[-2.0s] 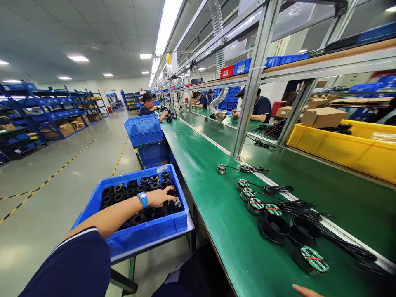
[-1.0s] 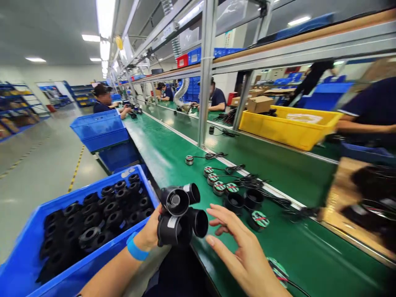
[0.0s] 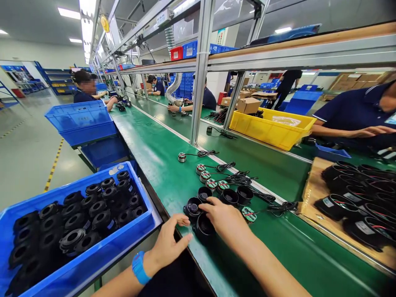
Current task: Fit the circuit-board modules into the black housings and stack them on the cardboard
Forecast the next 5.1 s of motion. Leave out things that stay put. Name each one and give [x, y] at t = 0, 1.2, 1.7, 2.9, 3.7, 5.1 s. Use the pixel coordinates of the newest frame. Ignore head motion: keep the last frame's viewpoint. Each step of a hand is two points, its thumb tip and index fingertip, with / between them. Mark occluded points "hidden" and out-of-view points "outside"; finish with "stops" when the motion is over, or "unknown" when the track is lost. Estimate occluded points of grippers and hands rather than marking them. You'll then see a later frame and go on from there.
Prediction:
black round housing: [206, 226] [216, 250] [226, 264] [229, 261] hidden [284, 271]
circuit-board module with cable: hidden [262, 256] [237, 253] [236, 257] hidden [296, 273]
left hand: [189, 233]/[188, 219] [223, 282]/[215, 233] [239, 296]/[227, 248] [226, 284]/[233, 240] outside outside
right hand: [214, 213]/[202, 209] [262, 269]/[264, 254] [241, 274]/[241, 250] [256, 262]/[246, 242] unknown

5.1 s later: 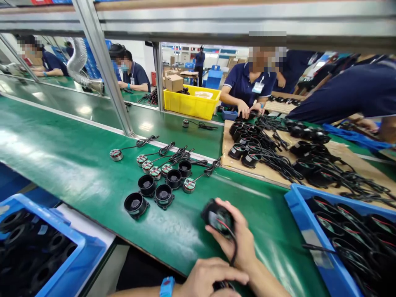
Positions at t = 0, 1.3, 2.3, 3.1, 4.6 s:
black round housing: [217, 219] [208, 215] [237, 158] [239, 143] hidden
circuit-board module with cable: [220, 221] [209, 213] [237, 157] [239, 141] hidden
circuit-board module with cable: [186, 124] [186, 124] [186, 124] [186, 124] [218, 158]
left hand: outside/[246, 275] [225, 250]/[212, 202] [243, 165]/[231, 143] [241, 150]/[228, 134] [225, 168]/[229, 137]
right hand: [207, 223]/[214, 201] [267, 272]/[255, 247] [246, 162]/[264, 148] [242, 150]/[259, 136] [234, 150]/[228, 150]

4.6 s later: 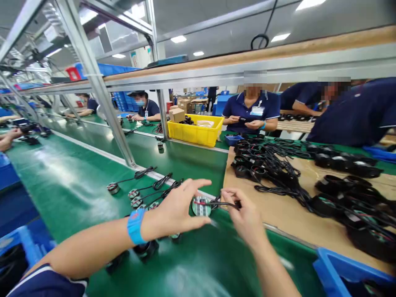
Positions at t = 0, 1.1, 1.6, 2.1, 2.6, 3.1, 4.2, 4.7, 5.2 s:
black round housing: [142, 244] [142, 244] [165, 281] outside outside outside [202, 260] [217, 265] [200, 262]
circuit-board module with cable: [201, 206] outside outside [180, 294] outside [183, 289] [208, 254] [224, 263] [203, 258]
left hand: [207, 222]/[211, 184] [150, 258]/[139, 232] outside/[165, 252] outside/[177, 273] outside/[176, 278] outside/[171, 264] unknown
right hand: [223, 195]/[220, 193] outside/[193, 286] outside/[202, 282] outside/[164, 274] outside/[164, 289] outside/[168, 264] [194, 271]/[204, 244] [200, 268]/[216, 243] [187, 282]/[198, 253]

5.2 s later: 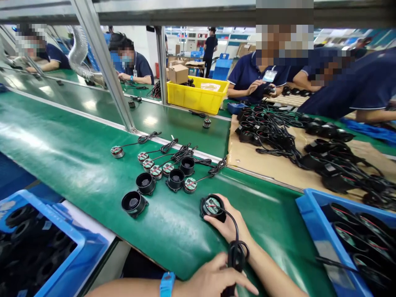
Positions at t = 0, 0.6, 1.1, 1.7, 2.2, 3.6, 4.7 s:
black round housing: [212, 208] [235, 183] [251, 151] stops
black round housing: [134, 204] [134, 204] [134, 204] [134, 204] [134, 204] [134, 204] [189, 242]
circuit-board module with cable: [213, 205] [235, 180] [254, 143] [253, 147] stops
circuit-board module with cable: [207, 123] [207, 123] [207, 123] [229, 125] [248, 118] [206, 249] [191, 241]
left hand: outside [252, 276]/[257, 254] [308, 162]/[300, 156] [232, 132]/[230, 128] [244, 127]/[253, 125] [205, 268]/[182, 226] [200, 261]/[192, 224]
right hand: [206, 221]/[213, 201] [226, 185]/[239, 174] [260, 151]/[263, 147] [267, 153]/[261, 155] [235, 152]/[237, 141] [197, 248]/[205, 227] [184, 263]/[193, 212]

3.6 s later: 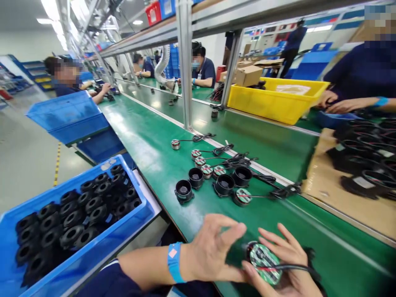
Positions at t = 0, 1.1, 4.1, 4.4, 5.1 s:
black round housing: [184, 191] [230, 247] [265, 232] [264, 230] [333, 181]
circuit-board module with cable: [263, 262] [238, 248] [267, 230] [266, 228] [345, 175]
left hand: [254, 283]/[237, 226] [242, 273]/[238, 232] unknown
right hand: [244, 257]/[259, 243] [225, 262]/[243, 220] [259, 235]/[279, 218] [256, 232]/[272, 214] [364, 188]/[376, 185]

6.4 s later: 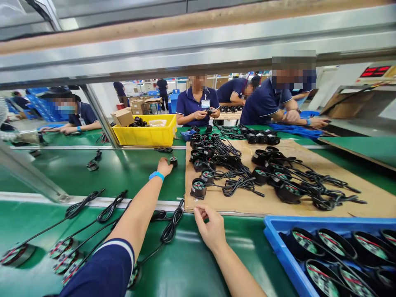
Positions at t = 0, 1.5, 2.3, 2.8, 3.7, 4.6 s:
circuit-board module with cable: [173, 161] hidden hidden hidden hidden outside

